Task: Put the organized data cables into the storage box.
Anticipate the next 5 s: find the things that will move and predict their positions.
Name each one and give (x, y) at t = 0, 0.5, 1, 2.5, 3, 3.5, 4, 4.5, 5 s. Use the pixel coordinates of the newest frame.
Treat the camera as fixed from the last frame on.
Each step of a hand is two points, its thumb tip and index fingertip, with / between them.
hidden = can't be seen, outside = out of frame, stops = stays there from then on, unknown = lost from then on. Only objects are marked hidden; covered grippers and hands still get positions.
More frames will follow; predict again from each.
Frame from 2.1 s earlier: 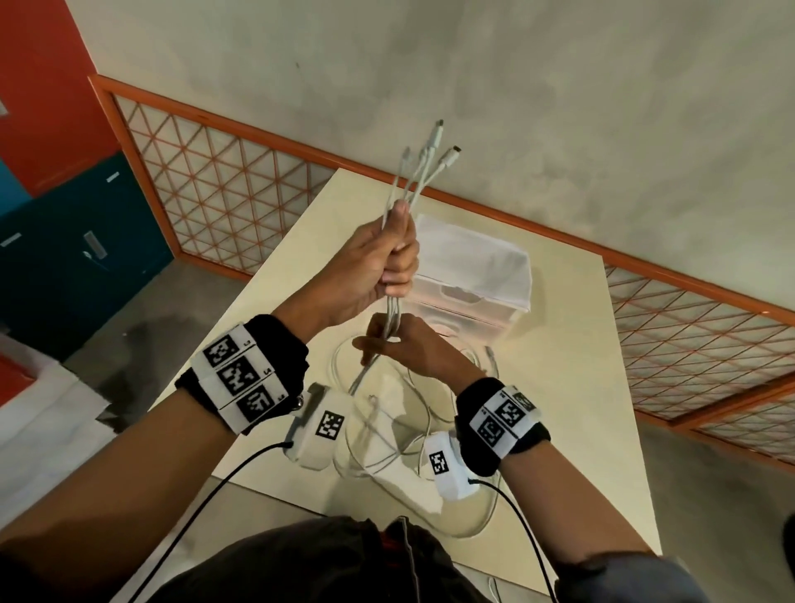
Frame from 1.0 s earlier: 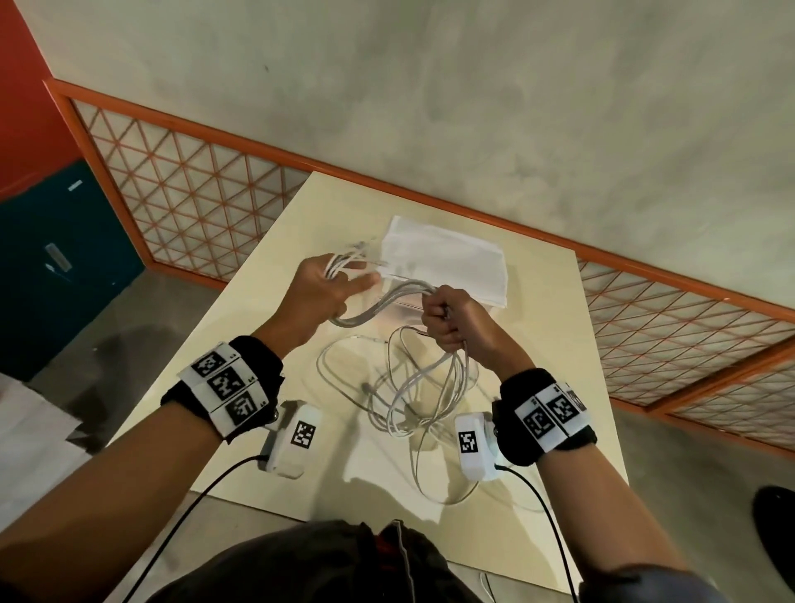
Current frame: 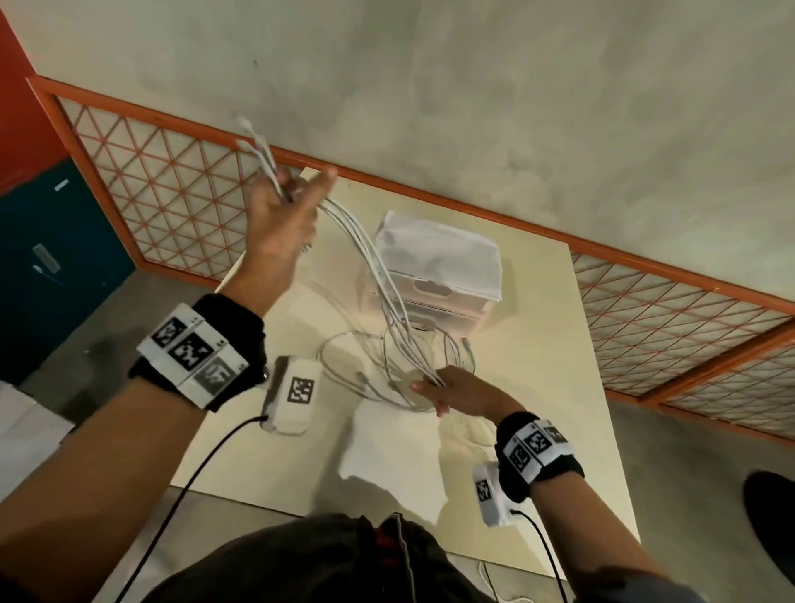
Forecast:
bunch of white data cables: (388, 292) (399, 362) (424, 352) (377, 398) (335, 407) (335, 417) (364, 396) (367, 374) (385, 381)
left hand: (329, 174)/(293, 185) (334, 268)/(310, 259) (440, 341)/(426, 316) (338, 408)/(310, 396) (331, 414)/(307, 419) (327, 359)/(299, 371) (359, 304)/(340, 320) (327, 242)/(326, 273) (366, 276)/(379, 296)
right hand: (408, 386)/(439, 406) (445, 349)/(468, 354) (427, 325)/(445, 332) (425, 427)/(442, 418) (364, 363)/(362, 332) (373, 355)/(369, 350) (368, 272)/(372, 259) (383, 387)/(394, 411) (403, 331)/(408, 355)

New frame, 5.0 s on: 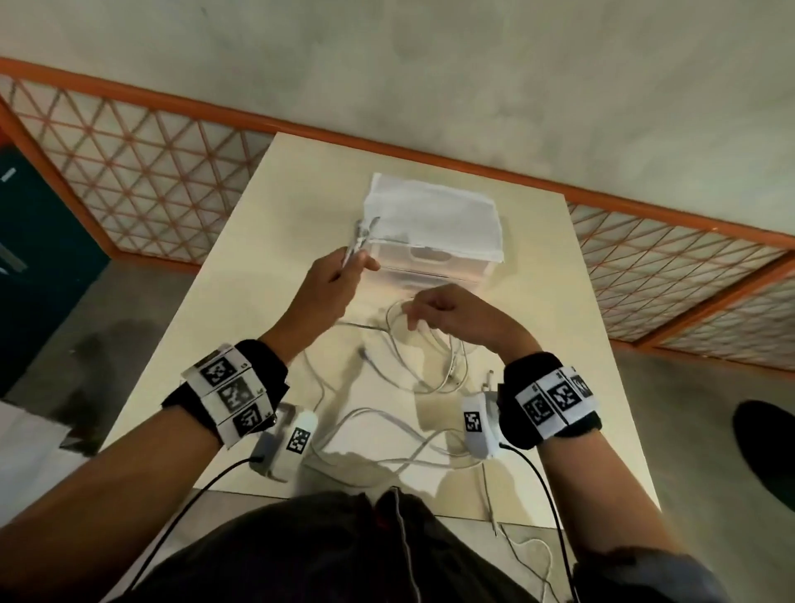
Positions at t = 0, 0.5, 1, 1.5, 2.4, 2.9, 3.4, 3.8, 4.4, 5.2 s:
bunch of white data cables: (391, 361) (385, 360) (397, 378) (391, 368) (398, 392) (385, 400) (371, 397) (388, 402) (379, 376) (360, 294)
left hand: (360, 248)/(376, 269) (303, 212)/(310, 246) (330, 237)/(336, 248) (377, 243)/(364, 267) (362, 383)/(339, 349) (377, 347)/(349, 354) (375, 319)/(352, 342) (382, 282)/(380, 297) (404, 278)/(411, 294) (365, 180)/(377, 208)
right hand: (406, 306)/(414, 330) (455, 283)/(486, 327) (448, 274)/(468, 303) (438, 310)/(458, 310) (530, 389)/(518, 399) (503, 348)/(492, 340) (450, 365)/(460, 348) (444, 288)/(424, 291) (430, 238)/(445, 211) (330, 328)/(356, 323)

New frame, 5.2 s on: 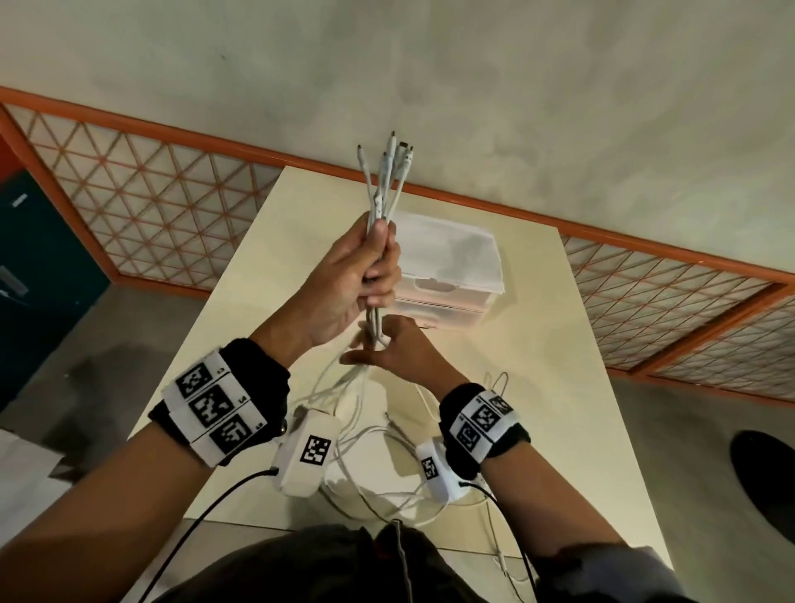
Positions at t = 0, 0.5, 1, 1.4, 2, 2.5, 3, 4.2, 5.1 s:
bunch of white data cables: (374, 326) (393, 329) (405, 315) (422, 289) (443, 240) (433, 263) (437, 351) (446, 365) (445, 358)
left hand: (383, 222)/(394, 248) (400, 317)/(382, 284) (389, 264)/(382, 276) (361, 222)/(365, 227) (350, 309)/(328, 309) (339, 258)/(352, 286) (397, 290)/(394, 310) (429, 292)/(432, 299) (433, 274)/(429, 291)
right hand: (341, 357)/(366, 353) (394, 282)/(410, 294) (400, 264)/(411, 272) (397, 341)/(419, 348) (497, 248)/(524, 272) (490, 312)/(511, 310) (457, 345)/(468, 347) (446, 262)/(442, 248) (431, 260)/(440, 245)

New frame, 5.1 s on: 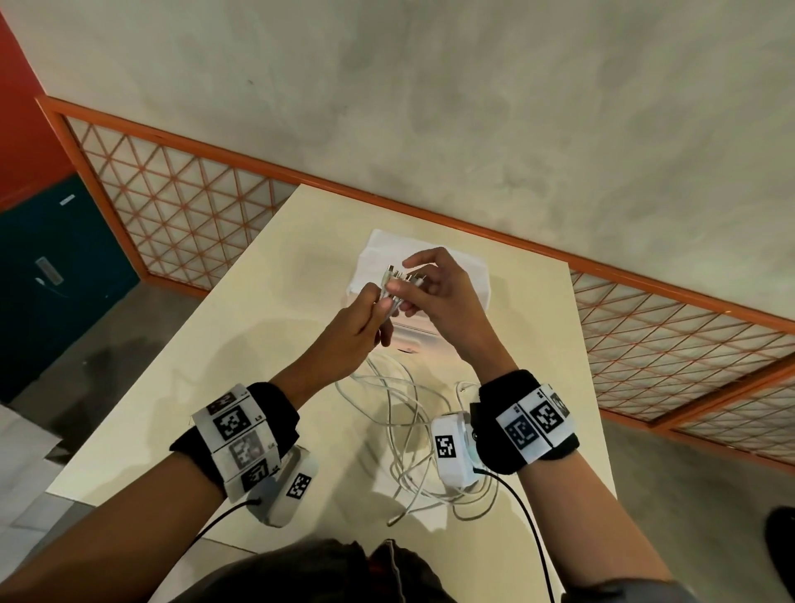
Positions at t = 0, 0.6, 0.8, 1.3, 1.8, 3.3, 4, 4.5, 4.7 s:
bunch of white data cables: (395, 385) (394, 385) (393, 386) (387, 385) (378, 327) (367, 317) (363, 321) (362, 331) (363, 331)
left hand: (391, 298)/(388, 314) (382, 291)/(381, 308) (383, 291)/(381, 308) (387, 285)/(397, 296) (314, 244)/(322, 267) (246, 209)/(274, 253) (253, 241)/(265, 277) (206, 259)/(230, 283) (272, 251)/(300, 276)
right hand: (389, 284)/(403, 270) (409, 270)/(406, 271) (400, 277)/(407, 276) (402, 268)/(407, 258) (375, 334)/(377, 342) (411, 371)/(441, 384) (411, 374)/(447, 384) (465, 374)/(469, 389) (457, 331)/(458, 368)

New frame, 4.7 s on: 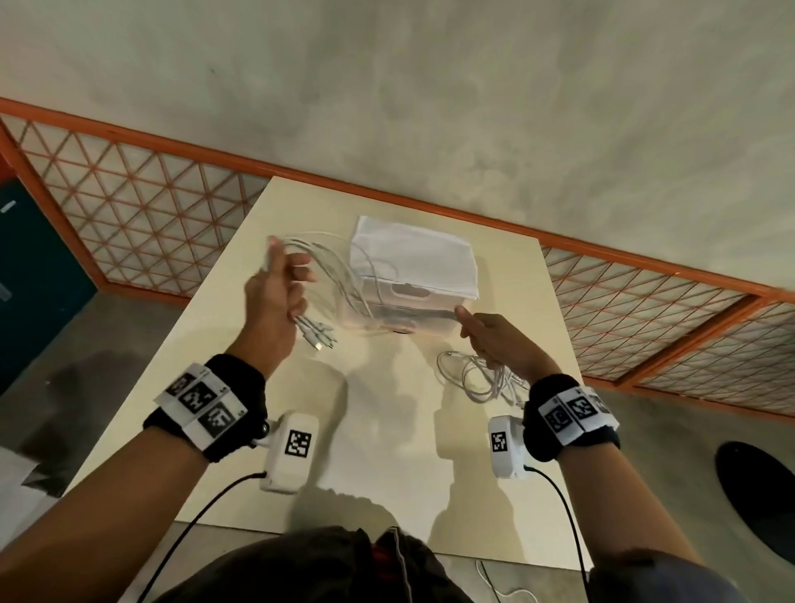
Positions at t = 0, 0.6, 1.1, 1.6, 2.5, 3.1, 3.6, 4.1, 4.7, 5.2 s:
bunch of white data cables: (373, 311) (408, 331) (405, 297) (384, 297) (377, 298) (391, 297) (379, 289) (376, 299) (383, 286) (423, 272)
left hand: (278, 239)/(309, 262) (403, 283)/(404, 324) (359, 201)/(363, 228) (321, 179)/(341, 189) (313, 190)/(336, 206) (343, 183)/(376, 206) (332, 167)/(367, 189) (336, 179)/(362, 203) (348, 190)/(364, 217) (375, 206)/(366, 247)
right hand: (458, 304)/(461, 338) (410, 282)/(414, 345) (434, 337)/(454, 340) (434, 379)/(456, 381) (439, 307)/(456, 317) (468, 327)/(467, 314) (487, 341)/(478, 345) (409, 349)/(408, 330) (399, 306)/(436, 286) (494, 341)/(484, 345)

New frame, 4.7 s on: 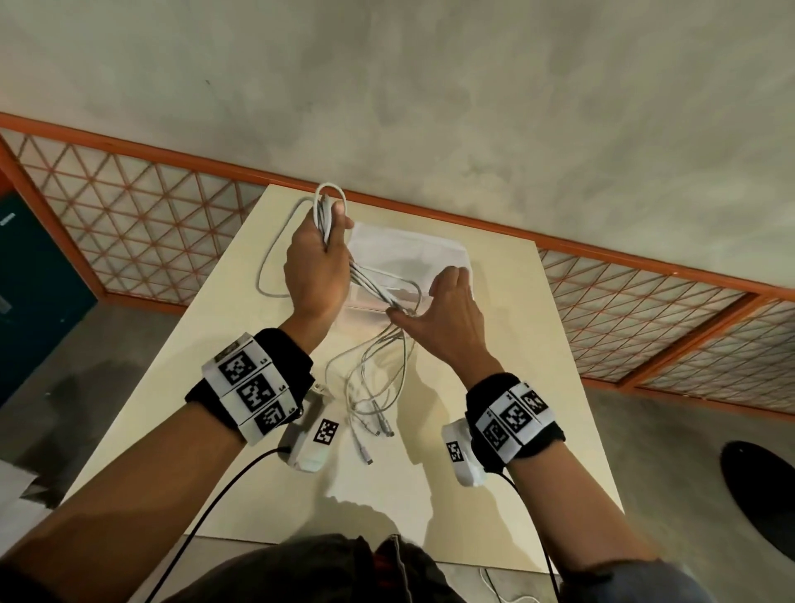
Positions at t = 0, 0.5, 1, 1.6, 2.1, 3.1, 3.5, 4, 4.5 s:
bunch of white data cables: (375, 292) (416, 278) (416, 285) (424, 262) (424, 278) (400, 283) (390, 296) (391, 316) (387, 314)
left hand: (337, 198)/(355, 224) (364, 213)/(356, 254) (409, 257)/(389, 298) (389, 234)/(383, 265) (402, 251)/(378, 280) (415, 241)/(397, 278) (401, 257)/(397, 284) (427, 319)/(414, 338) (433, 321)/(412, 351)
right hand: (393, 312)/(429, 292) (490, 345)/(479, 349) (404, 300)/(408, 317) (455, 247)/(418, 298) (435, 263)/(423, 299) (409, 264)/(417, 309) (396, 290)/(387, 341) (383, 236)/(406, 276) (377, 248)/(410, 271)

